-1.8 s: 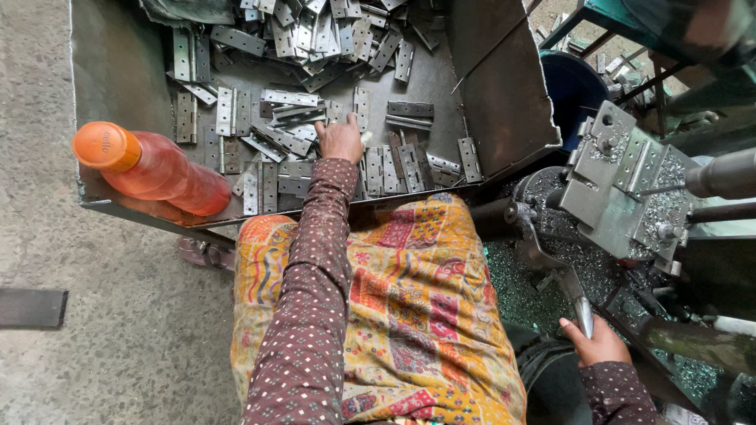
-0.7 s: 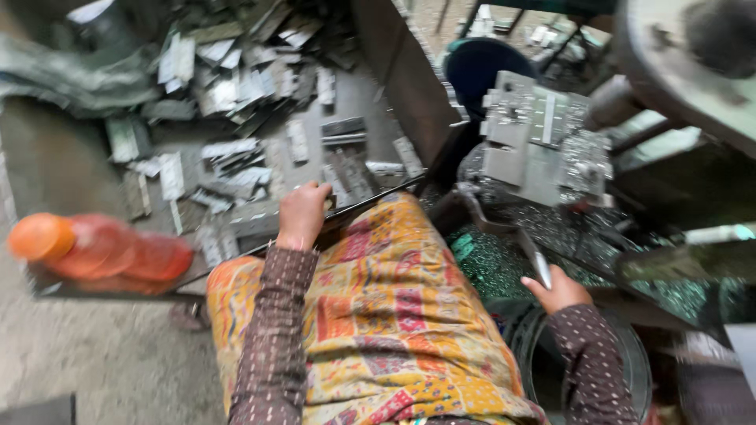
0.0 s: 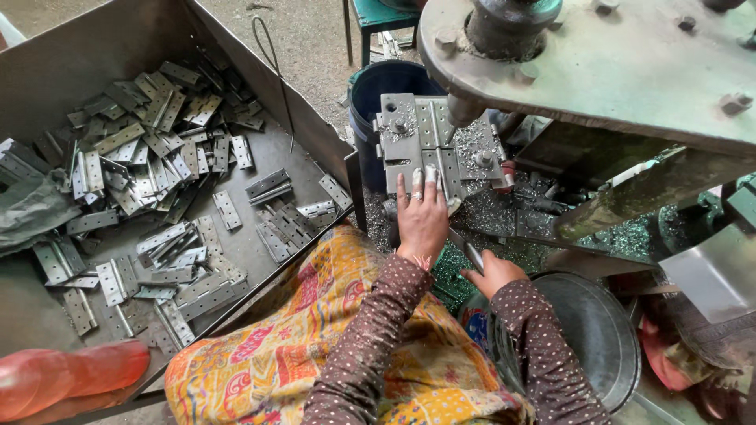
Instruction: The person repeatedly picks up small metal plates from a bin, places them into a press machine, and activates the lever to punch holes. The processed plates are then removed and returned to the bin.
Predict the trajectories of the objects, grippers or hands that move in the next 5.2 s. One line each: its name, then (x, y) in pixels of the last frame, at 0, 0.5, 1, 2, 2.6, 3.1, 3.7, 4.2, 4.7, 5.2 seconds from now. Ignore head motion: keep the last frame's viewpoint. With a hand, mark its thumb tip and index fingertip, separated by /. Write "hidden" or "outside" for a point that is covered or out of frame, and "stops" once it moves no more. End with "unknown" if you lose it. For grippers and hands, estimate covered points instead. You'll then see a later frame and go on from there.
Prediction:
metal press lever: (468, 250) (460, 263) (462, 263) (461, 263) (458, 265) (470, 244) (465, 241) (467, 244) (464, 258) (459, 262)
steel hinge plate: (435, 123) (432, 109) (432, 100) hidden hidden hidden hidden hidden hidden hidden
steel hinge plate: (441, 169) (437, 150) (436, 141) (433, 129) (429, 121) (442, 182) (419, 159) (442, 168) (436, 151) (435, 149)
left hand: (441, 199)/(436, 177) (435, 191)/(431, 178) (436, 176)/(431, 173) (437, 162)/(427, 153) (433, 157)/(429, 162) (447, 216)/(439, 197) (445, 179)/(444, 162) (446, 198)/(434, 175) (437, 183)/(429, 162) (435, 184)/(429, 167)
right hand: (462, 272)/(486, 265) (457, 282)/(472, 278) (460, 280)/(477, 278) (461, 278)/(477, 273) (456, 280)/(473, 278) (473, 248)/(487, 236) (476, 248)/(488, 238) (474, 250)/(486, 242) (457, 278)/(475, 276) (457, 280)/(471, 275)

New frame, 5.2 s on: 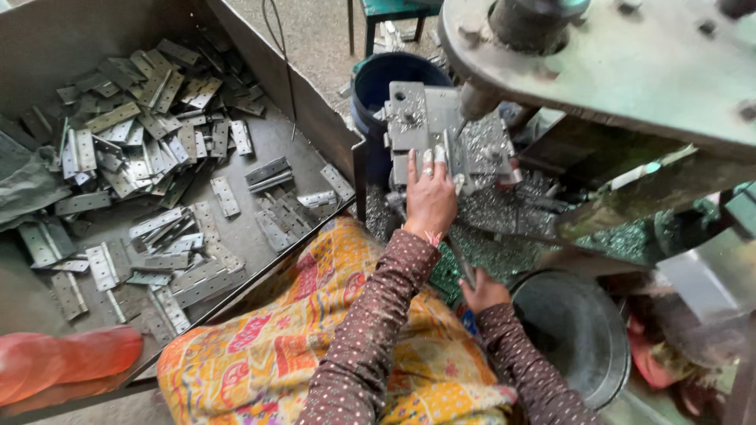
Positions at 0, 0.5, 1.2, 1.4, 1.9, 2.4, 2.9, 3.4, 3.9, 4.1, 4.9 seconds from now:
metal press lever: (463, 263) (461, 265) (467, 260) (476, 250) (482, 254) (481, 241) (486, 244) (474, 253) (473, 256) stops
steel hinge plate: (446, 149) (446, 138) (444, 124) (447, 119) (448, 122) (448, 122) (448, 122) (448, 122) (448, 122) (448, 122) (445, 112)
steel hinge plate: hidden hidden hidden hidden hidden hidden (214, 266) (415, 169) (452, 174) (453, 176) (446, 155)
left hand: (444, 184)/(438, 167) (447, 173)/(442, 163) (444, 170)/(438, 168) (449, 166)/(443, 167) (417, 198)/(418, 178) (200, 286)/(198, 271) (207, 279)/(205, 268) (399, 180)/(391, 158) (457, 206)/(441, 187) (462, 207)/(448, 189) (454, 181)/(443, 169)
right hand: (460, 281)/(475, 276) (459, 280)/(476, 275) (461, 283)/(479, 275) (473, 276)/(494, 269) (476, 275)/(499, 274) (486, 269)/(506, 271) (481, 268)/(501, 262) (469, 275)/(492, 272) stops

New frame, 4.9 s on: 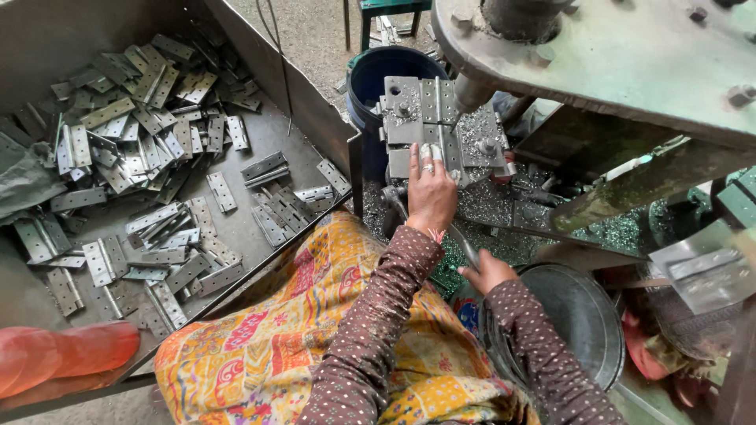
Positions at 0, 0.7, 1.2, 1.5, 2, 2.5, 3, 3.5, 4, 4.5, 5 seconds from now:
steel hinge plate: (438, 102) (437, 91) (437, 85) hidden hidden hidden hidden hidden hidden hidden hidden
steel hinge plate: (441, 145) (442, 134) (441, 126) (444, 118) (442, 108) (452, 180) (434, 168) (437, 147) stops
left hand: (448, 171)/(437, 159) (448, 163)/(440, 156) (443, 159)/(435, 161) (446, 160)/(435, 159) (444, 146)/(438, 149) (452, 210)/(445, 187) (428, 167)/(420, 159) (423, 165)/(416, 147) (444, 180)/(437, 160) (449, 176)/(437, 160) (445, 176)/(437, 154)
right hand: (460, 269)/(482, 264) (465, 269)/(484, 263) (467, 269)/(489, 263) (460, 276)/(478, 271) (457, 277)/(472, 271) (469, 252)/(485, 243) (468, 253)/(482, 245) (468, 256)/(484, 247) (466, 260)/(481, 250) (461, 271)/(483, 261) (457, 281)/(477, 276)

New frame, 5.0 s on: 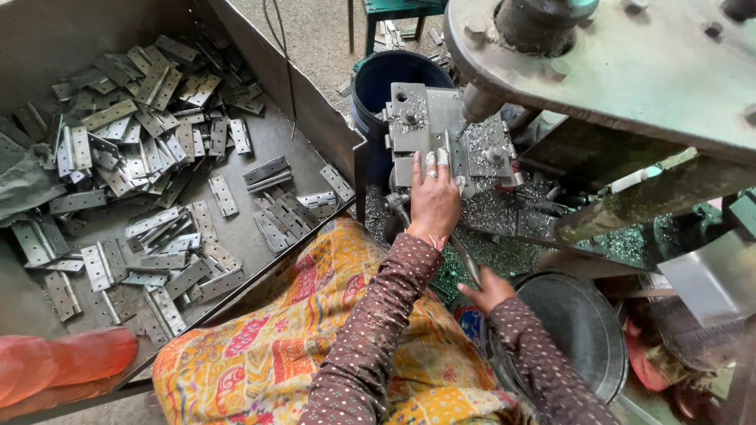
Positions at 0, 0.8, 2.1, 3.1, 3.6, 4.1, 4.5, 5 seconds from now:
metal press lever: (467, 261) (468, 261) (474, 235) (477, 249) (477, 248) (465, 261) (473, 249) (477, 245)
steel hinge plate: (448, 151) (447, 122) (448, 116) (448, 116) (448, 116) (443, 105) (442, 92) (443, 82)
steel hinge plate: hidden hidden hidden (440, 164) (453, 168) (446, 149) (448, 135) (449, 125)
left hand: (451, 179)/(444, 156) (447, 156)/(440, 150) (297, 193)/(282, 174) (437, 207)/(444, 182) (457, 200)/(446, 177) (447, 180)/(439, 160) (450, 162)/(444, 153) (450, 154)/(442, 150)
right hand: (461, 284)/(481, 279) (464, 277)/(481, 273) (473, 263)/(493, 258) (469, 266)/(492, 263) (466, 269)/(491, 260) (459, 277)/(475, 273) (469, 270)/(489, 265) (471, 267)/(492, 265)

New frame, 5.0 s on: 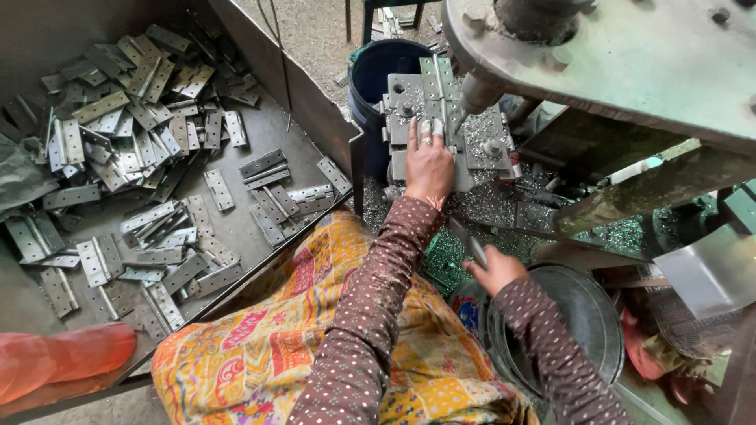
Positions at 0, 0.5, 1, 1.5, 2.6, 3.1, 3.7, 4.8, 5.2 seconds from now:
steel hinge plate: (444, 123) (443, 113) (442, 125) (474, 189) (446, 148) (445, 134) (443, 123) (447, 117) (447, 117)
left hand: (445, 153)/(437, 148) (445, 155)/(437, 159) (447, 162)/(437, 161) (470, 196)/(469, 184) (451, 177)/(439, 158) (447, 168)/(441, 157) (444, 154)/(436, 152) (289, 218)/(246, 221) (258, 219)/(249, 215)

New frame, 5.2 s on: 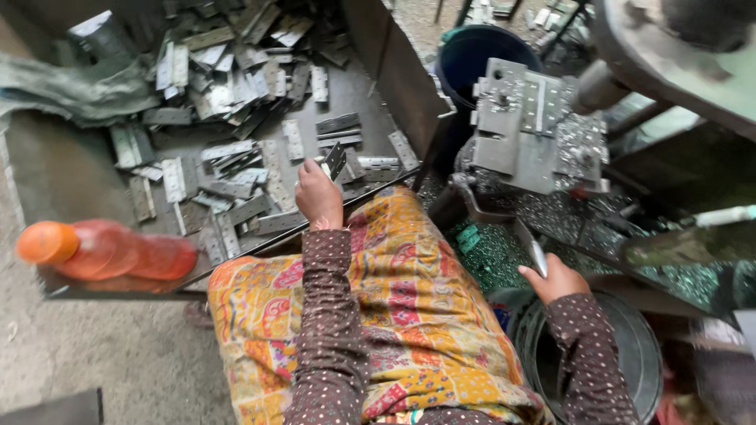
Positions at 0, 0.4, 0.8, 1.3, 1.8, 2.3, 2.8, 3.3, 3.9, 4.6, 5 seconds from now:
metal press lever: (533, 249) (526, 252) (523, 251) (505, 266) (508, 260) (509, 255) (516, 252) (524, 250) (525, 248) (526, 250) (516, 260)
steel hinge plate: (541, 106) (541, 106) (541, 106) (537, 98) (538, 77) (537, 67) hidden hidden hidden hidden hidden
steel hinge plate: (333, 162) (507, 151) (527, 179) (526, 146) (530, 125) (528, 112) (531, 102) (527, 135) (531, 139) (530, 156) (515, 124)
left hand: (321, 175)/(314, 169) (506, 175)/(499, 147) (534, 211)/(515, 176) (516, 177)/(509, 162) (519, 160)/(514, 157) (519, 145)/(511, 147) (524, 141)/(513, 145) (525, 181)/(519, 174) (554, 160)/(551, 153) (528, 185)/(518, 163) (523, 171)/(518, 156)
right hand: (522, 268)/(544, 270) (513, 270)/(537, 272) (509, 271)/(539, 270) (500, 279)/(516, 281) (503, 274)/(521, 273) (504, 273)/(523, 274) (505, 274)/(527, 274) (514, 268)/(538, 272) (513, 267)/(537, 270) (513, 268)/(538, 267) (508, 274)/(523, 275)

